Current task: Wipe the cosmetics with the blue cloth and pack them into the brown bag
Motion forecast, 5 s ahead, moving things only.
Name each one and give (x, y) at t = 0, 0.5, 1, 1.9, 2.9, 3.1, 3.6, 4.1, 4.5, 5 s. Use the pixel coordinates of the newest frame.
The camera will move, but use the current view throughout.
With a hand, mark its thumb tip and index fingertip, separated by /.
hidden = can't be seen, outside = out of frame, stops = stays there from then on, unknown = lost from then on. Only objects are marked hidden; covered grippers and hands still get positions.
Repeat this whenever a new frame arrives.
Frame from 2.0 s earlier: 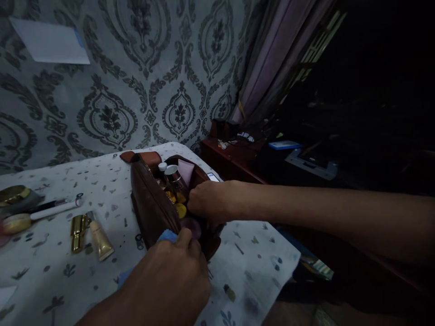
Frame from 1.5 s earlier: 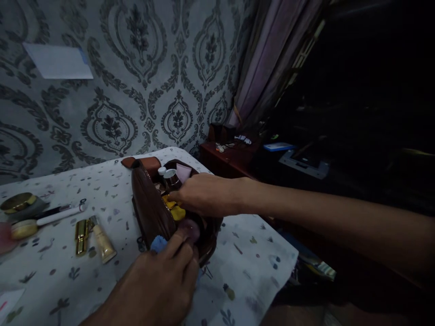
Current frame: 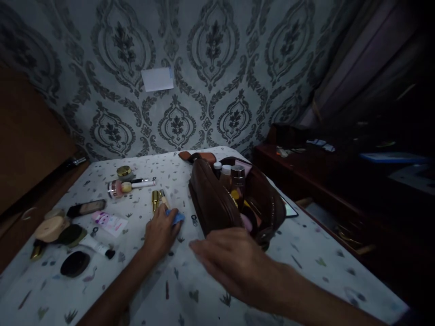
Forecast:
blue cloth: (177, 218) (163, 225) (165, 248) (134, 235) (147, 229) (149, 229) (139, 244) (139, 243) (140, 242) (138, 246)
beige cosmetic tube with silver cap: (164, 200) (164, 200) (168, 211) (154, 237) (164, 249) (167, 247) (158, 250) (161, 256) stops
left hand: (176, 219)/(177, 214) (162, 228)/(168, 223) (170, 248)/(178, 243) (133, 214)/(138, 211) unknown
right hand: (202, 254)/(196, 260) (172, 217)/(173, 214) (164, 225)/(167, 219) (147, 253)/(152, 243) (155, 240)/(157, 232) (157, 237)/(160, 230) (146, 256)/(148, 245) (149, 248)/(149, 244) (151, 248)/(153, 241) (153, 244)/(153, 245)

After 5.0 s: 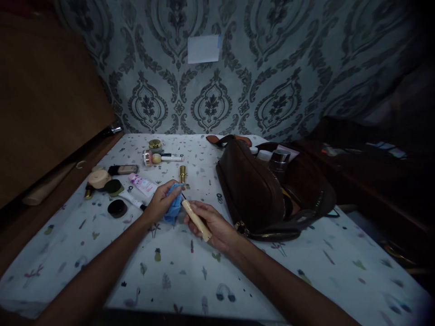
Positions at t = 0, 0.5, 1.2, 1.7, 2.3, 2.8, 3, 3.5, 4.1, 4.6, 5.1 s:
blue cloth: (173, 205) (172, 206) (173, 207) (173, 208) (179, 211) (180, 211) (182, 211) (175, 223) (160, 215) (165, 195) (192, 211)
beige cosmetic tube with silver cap: (195, 218) (195, 219) (197, 220) (197, 220) (188, 224) (185, 218) (184, 226) (187, 221) (186, 200) (181, 184) (189, 181)
left hand: (182, 187)/(183, 192) (183, 188)/(182, 196) (184, 189)/(183, 195) (183, 189)/(182, 195) (187, 190)/(193, 189) (193, 197)/(194, 205) (195, 204)/(194, 216) (193, 204)/(197, 219) (177, 189)/(177, 197) (163, 171)/(171, 181) (193, 196)/(194, 193)
right hand: (189, 204)/(186, 207) (186, 206)/(187, 212) (189, 203)/(187, 211) (189, 203)/(184, 209) (188, 206)/(185, 210) (189, 203)/(197, 207) (194, 197)/(193, 195) (200, 192)/(197, 192) (208, 187)/(208, 189) (191, 202)/(194, 201) (189, 206)/(196, 201)

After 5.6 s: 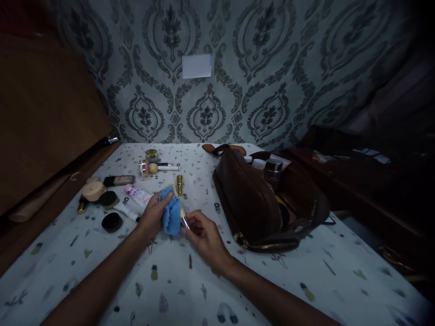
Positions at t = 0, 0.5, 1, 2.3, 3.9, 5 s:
blue cloth: (171, 213) (178, 222) (164, 208) (175, 239) hidden (256, 199)
beige cosmetic tube with silver cap: (182, 215) (181, 197) (175, 212) (194, 210) (237, 205) (328, 184)
left hand: (175, 192)/(173, 197) (182, 204)/(188, 200) (168, 188)/(169, 187) (187, 216)/(181, 218) unknown
right hand: (182, 229)/(184, 224) (191, 214)/(188, 222) (181, 224)/(181, 229) (191, 218)/(188, 213) (243, 204)/(237, 192) (363, 227)/(348, 211)

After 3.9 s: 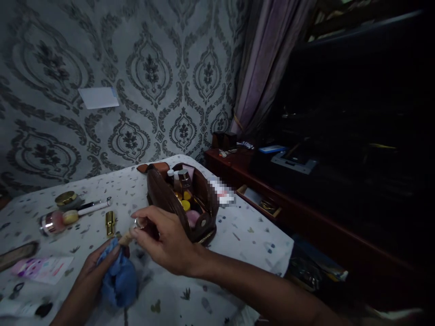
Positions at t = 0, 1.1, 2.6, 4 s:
beige cosmetic tube with silver cap: (128, 235) (175, 195) hidden hidden
right hand: (132, 233)/(130, 222) (198, 217)/(185, 211) (192, 191)/(191, 186) (193, 187)/(190, 186)

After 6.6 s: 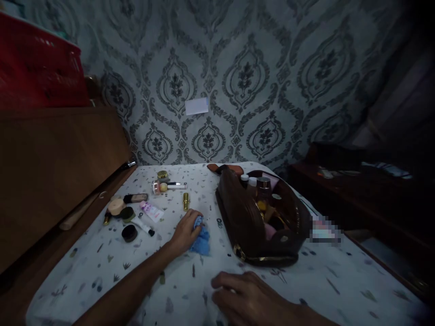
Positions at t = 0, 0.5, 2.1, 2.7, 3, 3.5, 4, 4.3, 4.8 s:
blue cloth: (200, 239) (193, 222) (140, 206) (175, 219) (180, 212) (180, 216) (188, 237) (180, 219) (191, 220)
gold lipstick: (186, 201) (186, 201) (186, 201) (188, 214) (189, 221) (192, 230) (196, 235) (191, 231) (195, 233)
left hand: (199, 224)/(203, 220) (189, 214)/(195, 207) (149, 193)/(140, 197) (188, 199)/(190, 197) (183, 204)/(183, 207) (185, 210)/(184, 209) (193, 223)/(190, 228) (185, 215)/(182, 210) (192, 219)/(194, 218)
right hand: (231, 299)/(222, 310) (188, 239)/(188, 242) (193, 243)/(190, 243) (193, 238)/(192, 236) (193, 238)/(194, 225) (200, 238)/(196, 236) (197, 239)/(196, 240) (198, 238)/(196, 237) (198, 237)/(196, 234)

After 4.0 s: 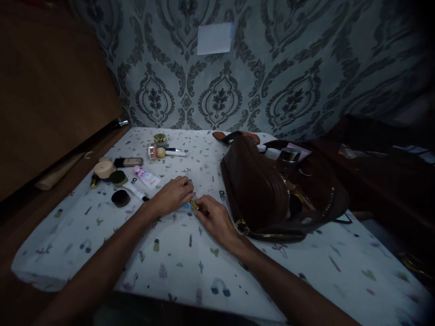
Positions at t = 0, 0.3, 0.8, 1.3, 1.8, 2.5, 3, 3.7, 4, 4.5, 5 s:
blue cloth: (187, 206) (179, 187) (192, 189) (179, 182) (179, 188) (189, 203) (192, 209) (188, 208) (188, 209) (195, 206) (190, 198)
gold lipstick: (195, 206) (190, 201) (195, 203) (188, 201) (189, 205) (201, 200) (203, 197) (200, 201) (203, 196) (201, 187) (197, 199)
left hand: (193, 193)/(190, 198) (184, 184)/(181, 178) (193, 189)/(195, 188) (183, 181)/(178, 182) (189, 180)/(175, 185) (199, 208)/(200, 203) (203, 203)/(195, 204) (201, 192)/(194, 204) (203, 192)/(198, 204) (202, 188)/(194, 198) (191, 176)/(191, 184)
right hand: (197, 210)/(196, 210) (198, 209)/(196, 208) (198, 208)/(196, 205) (197, 207)/(196, 203) (201, 203)/(198, 200) (204, 197)/(203, 196) (205, 194)/(205, 193) (202, 197)/(203, 195) (205, 196)/(206, 186) (198, 204)/(196, 201) (196, 206)/(193, 199)

